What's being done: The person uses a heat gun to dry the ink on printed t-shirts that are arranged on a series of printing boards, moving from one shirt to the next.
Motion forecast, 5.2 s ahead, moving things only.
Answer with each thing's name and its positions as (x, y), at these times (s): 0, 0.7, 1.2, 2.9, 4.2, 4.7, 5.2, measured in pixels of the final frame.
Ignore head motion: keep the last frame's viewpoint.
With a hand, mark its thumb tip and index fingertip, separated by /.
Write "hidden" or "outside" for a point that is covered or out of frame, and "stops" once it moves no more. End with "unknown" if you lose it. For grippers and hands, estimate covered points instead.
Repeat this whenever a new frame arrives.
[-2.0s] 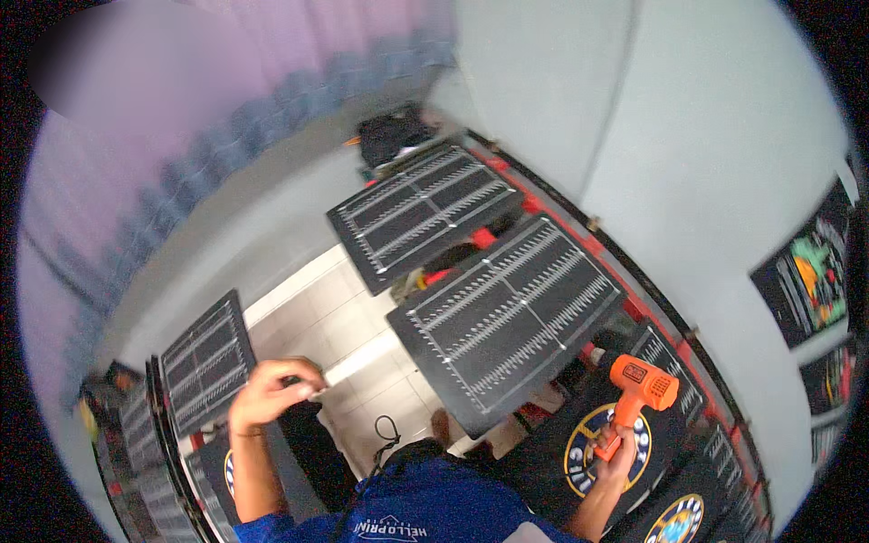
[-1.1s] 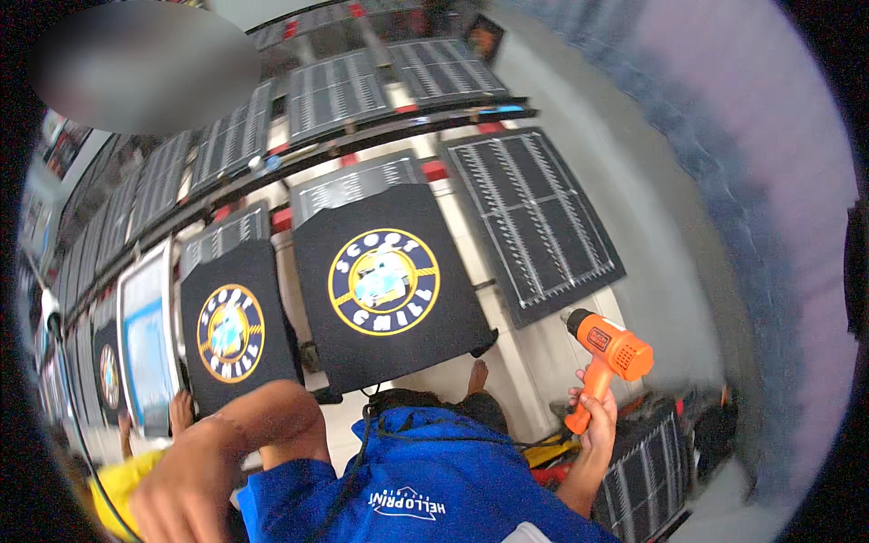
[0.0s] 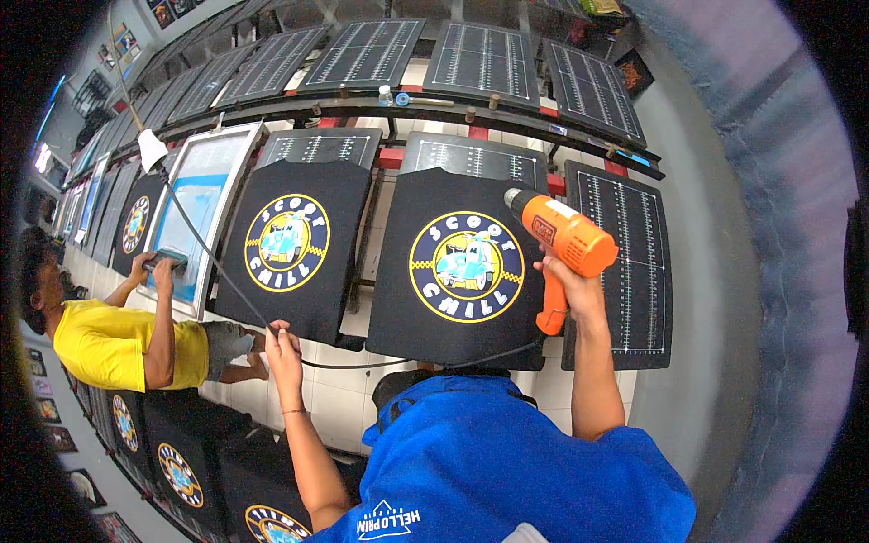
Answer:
orange heat gun: (561, 244) (519, 232) (520, 226) (509, 215) (483, 218) (475, 219) (461, 225)
black power cord: (299, 360) (297, 304) (306, 305) (274, 242) (279, 316) (276, 306) (274, 302)
left hand: (283, 329)/(288, 326) (304, 298)/(307, 303) (314, 302)/(316, 303) (306, 248)/(278, 233) (296, 313)/(284, 304) stops
right hand: (547, 262)/(553, 234) (505, 228)/(515, 217) (504, 222)/(514, 212) (491, 214)/(498, 204) (462, 218)/(470, 202) (456, 225)/(463, 206) (442, 233)/(447, 214)

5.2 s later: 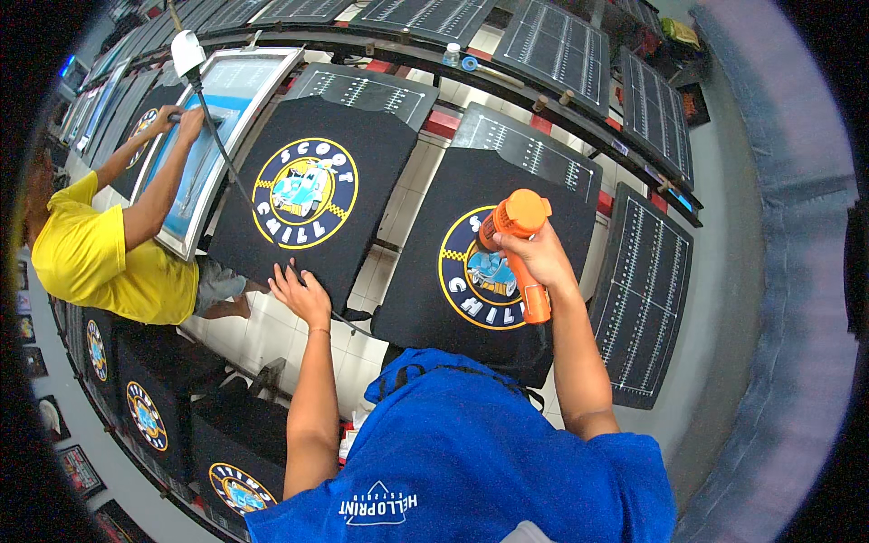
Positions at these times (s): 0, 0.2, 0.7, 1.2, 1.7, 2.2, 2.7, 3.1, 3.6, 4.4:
orange heat gun: (519, 233) (517, 233) (541, 244) (570, 270) (561, 287) (556, 286) (542, 290) (541, 295) (531, 287) (521, 281)
black power cord: (278, 258) (276, 260) (282, 262) (292, 265) (296, 265) (296, 264) (296, 264) (299, 266) (298, 265) (288, 270)
left hand: (303, 273)/(291, 262) (303, 274)/(291, 262) (302, 272)/(290, 260) (303, 268)/(292, 258) (309, 264)/(308, 267) (311, 265)/(309, 269) (311, 264)/(311, 268) (311, 263)/(312, 269) (312, 262)/(310, 266) (301, 266)/(306, 274)
right hand: (497, 237)/(506, 215) (496, 238)/(506, 215) (524, 246)/(536, 227) (551, 263)/(563, 252) (544, 278)/(558, 266) (538, 277)/(551, 265) (521, 282)/(538, 268) (521, 289)/(537, 276) (510, 283)/(524, 269) (502, 278)/(514, 261)

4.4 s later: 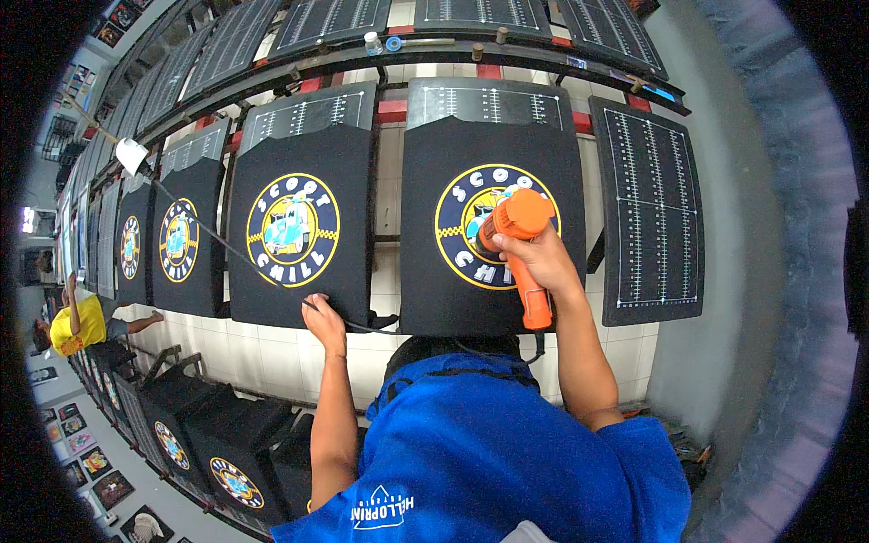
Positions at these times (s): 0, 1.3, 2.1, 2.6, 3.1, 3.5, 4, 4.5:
orange heat gun: (519, 236) (522, 242) (546, 225) (374, 224) (290, 184) (286, 191) (281, 190) (275, 187)
black power cord: (307, 304) (318, 298) (319, 298) (237, 329) (197, 318) stops
left hand: (317, 296)/(325, 301) (338, 295)/(338, 300) (335, 297)/(337, 302) (244, 326)/(250, 327) (198, 313)/(195, 316) (194, 305)/(196, 314) stops
right hand: (498, 240)/(506, 218) (499, 242)/(514, 223) (523, 216)/(542, 204) (357, 229)/(376, 205) (270, 183)/(293, 164) (270, 186)/(290, 172) (267, 186)/(287, 170) (261, 186)/(278, 168)

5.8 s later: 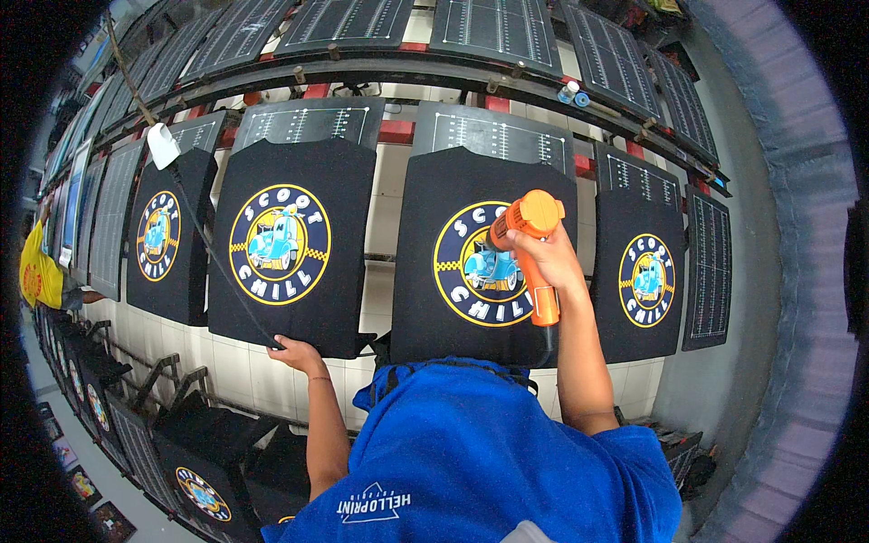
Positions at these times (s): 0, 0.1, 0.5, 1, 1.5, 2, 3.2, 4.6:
orange heat gun: (528, 235) (530, 235) (520, 232) (510, 241) (535, 240) (574, 262) (556, 282) (551, 293)
right hand: (511, 232)/(523, 210) (510, 235)/(521, 213) (499, 231)/(510, 209) (488, 244)/(500, 217) (516, 238)/(526, 218) (556, 255)/(565, 242) (541, 277)/(553, 258) (535, 295)/(547, 275)

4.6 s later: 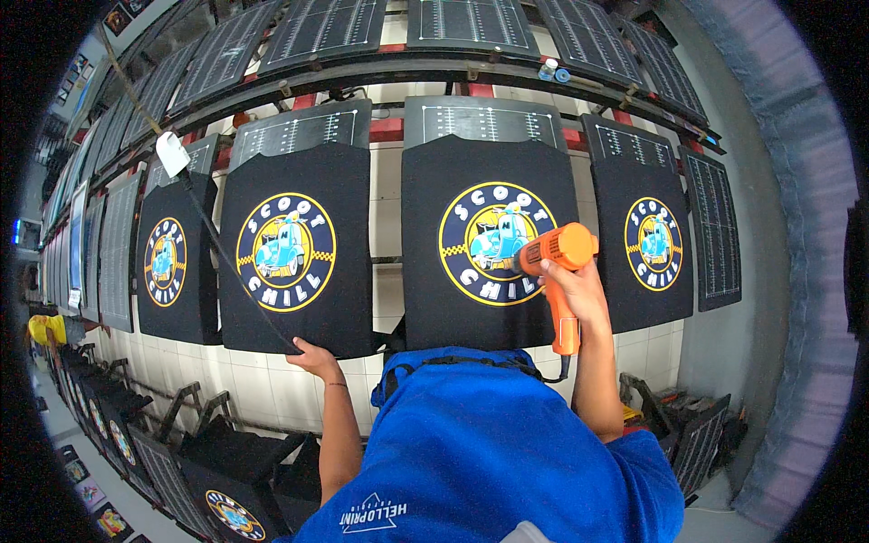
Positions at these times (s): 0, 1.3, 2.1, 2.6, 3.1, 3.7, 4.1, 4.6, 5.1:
orange heat gun: (558, 261) (572, 246) (542, 265) (528, 258) (521, 251) (515, 246) (534, 250) (493, 262) (257, 231)
black power cord: (293, 349) (293, 349) (295, 350) (295, 350) (295, 349) (297, 339) (302, 342) (265, 368) (198, 354)
left hand: (294, 338)/(292, 347) (293, 339)/(291, 349) (294, 339)/(291, 348) (295, 339)/(290, 348) (295, 338)/(289, 348) (300, 335)/(289, 345) (303, 336)/(291, 345) (263, 362)/(265, 360) (196, 347)/(197, 347)
right hand: (542, 264)/(551, 244) (556, 243)/(565, 228) (529, 268)/(536, 247) (515, 263)/(521, 238) (505, 254)/(511, 229) (498, 252)/(505, 225) (523, 249)/(532, 226) (502, 263)/(510, 235) (250, 234)/(270, 192)

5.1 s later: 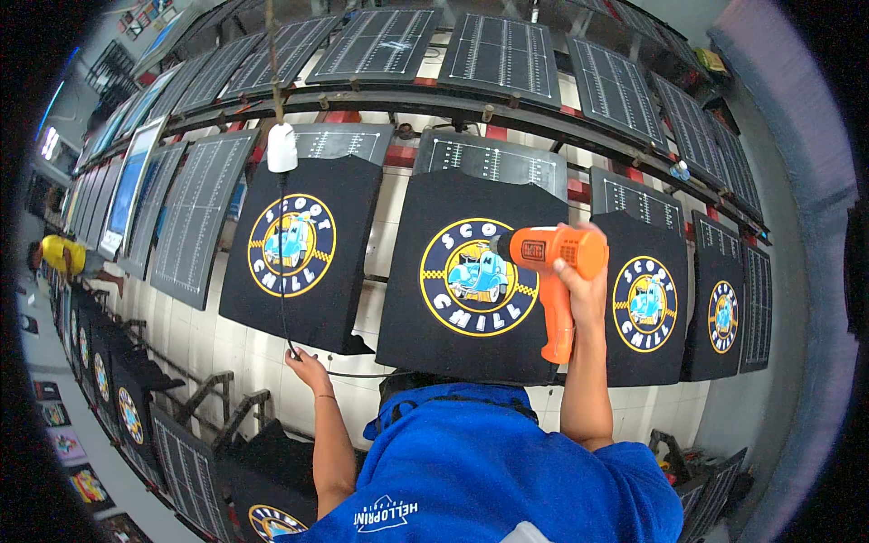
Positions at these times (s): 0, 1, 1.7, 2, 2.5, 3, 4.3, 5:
orange heat gun: (555, 261) (534, 238) (529, 235) (525, 230) (513, 233) (500, 233) (473, 244) (519, 262)
black power cord: (295, 356) (275, 340) (279, 325) (252, 309) (230, 333) (252, 321) stops
left hand: (296, 348)/(292, 347) (285, 343)/(283, 339) (286, 331)/(270, 319) (255, 312)/(248, 304) (233, 332)/(225, 327) (256, 321)/(242, 315) stops
right hand: (557, 263)/(573, 230) (523, 225)/(547, 206) (520, 220)/(543, 203) (515, 218)/(537, 199) (500, 222)/(521, 200) (487, 225)/(506, 199) (457, 242)/(474, 209) (509, 255)/(528, 228)

